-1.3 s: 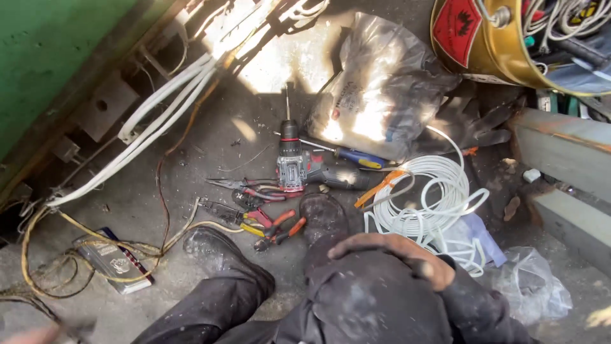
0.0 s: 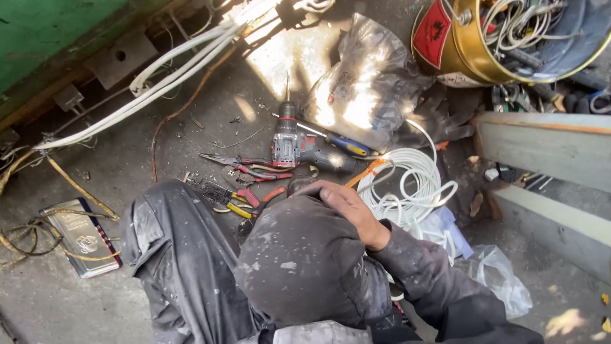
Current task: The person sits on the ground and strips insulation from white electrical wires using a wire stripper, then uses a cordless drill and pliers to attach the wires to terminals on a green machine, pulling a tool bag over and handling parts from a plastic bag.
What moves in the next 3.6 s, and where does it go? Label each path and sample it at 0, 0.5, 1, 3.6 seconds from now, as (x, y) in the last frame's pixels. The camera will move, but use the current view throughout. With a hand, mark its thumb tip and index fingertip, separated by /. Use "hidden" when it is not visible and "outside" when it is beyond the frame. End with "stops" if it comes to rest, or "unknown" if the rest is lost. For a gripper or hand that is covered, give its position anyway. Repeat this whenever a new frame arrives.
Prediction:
right hand: (326, 192)/(301, 196) (327, 188)/(310, 190) (400, 80)/(401, 70) (383, 110)/(388, 106)

